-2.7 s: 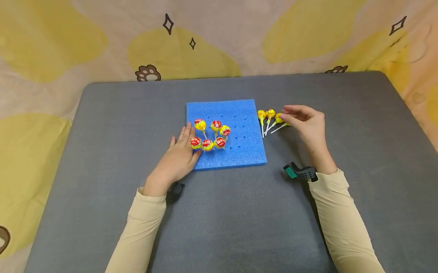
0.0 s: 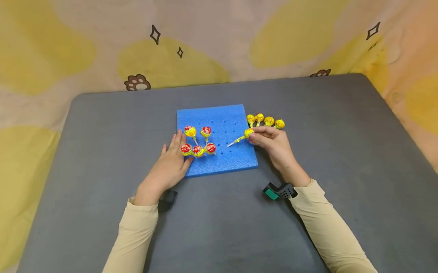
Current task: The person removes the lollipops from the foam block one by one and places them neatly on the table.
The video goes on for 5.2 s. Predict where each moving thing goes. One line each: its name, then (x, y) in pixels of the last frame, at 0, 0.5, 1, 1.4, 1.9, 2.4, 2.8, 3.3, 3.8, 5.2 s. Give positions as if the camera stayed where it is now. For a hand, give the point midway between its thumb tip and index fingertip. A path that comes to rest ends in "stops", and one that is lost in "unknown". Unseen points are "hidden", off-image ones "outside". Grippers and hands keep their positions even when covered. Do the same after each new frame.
yellow lollipop with red label: (248, 133) (281, 120) (285, 132) stops
right hand: (250, 132) (280, 119) (286, 130) (288, 129) (288, 129) (287, 129) (291, 122) (263, 122) (223, 140) unknown

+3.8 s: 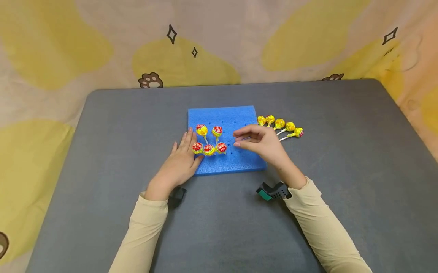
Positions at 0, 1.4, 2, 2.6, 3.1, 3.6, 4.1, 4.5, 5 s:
yellow lollipop with red label: (221, 148) hidden (235, 136) (257, 129) (276, 131) (269, 139) (268, 140) (268, 143) (271, 144)

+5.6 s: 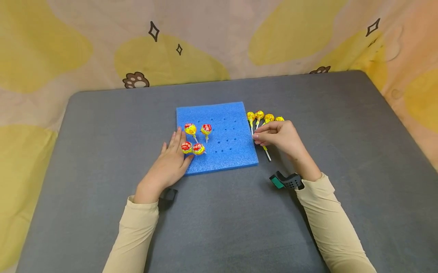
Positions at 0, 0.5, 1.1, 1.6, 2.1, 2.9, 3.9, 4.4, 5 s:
right hand: (252, 135) (217, 132) (208, 130) (205, 130) (206, 131) stops

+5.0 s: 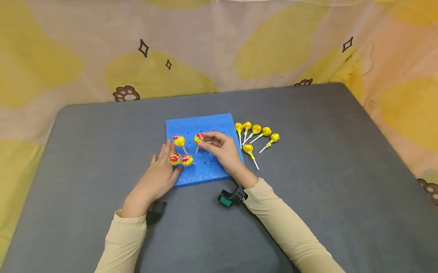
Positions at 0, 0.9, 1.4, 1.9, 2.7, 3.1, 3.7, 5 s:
yellow lollipop with red label: (199, 139) (203, 135) (229, 133) (254, 140) (255, 144) stops
right hand: (198, 140) (203, 137) (229, 135) (254, 139) (255, 145) (257, 146) (240, 148) (187, 159)

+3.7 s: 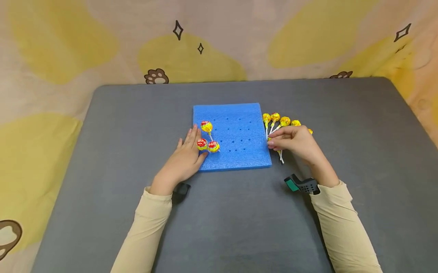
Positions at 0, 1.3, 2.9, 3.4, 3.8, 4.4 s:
yellow lollipop with red label: (214, 147) (214, 147) (223, 138) (227, 136) (235, 135) (268, 131)
right hand: (267, 141) (213, 148) (221, 138) (225, 135) (235, 134) (268, 130)

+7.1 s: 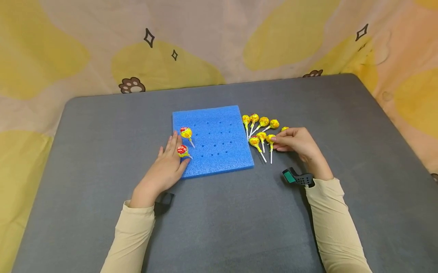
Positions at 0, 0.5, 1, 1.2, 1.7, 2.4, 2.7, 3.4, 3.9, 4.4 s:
right hand: (270, 140) (271, 139) (273, 140) (274, 138) (278, 133) (249, 132) (229, 133) (197, 133) (188, 136) (185, 133)

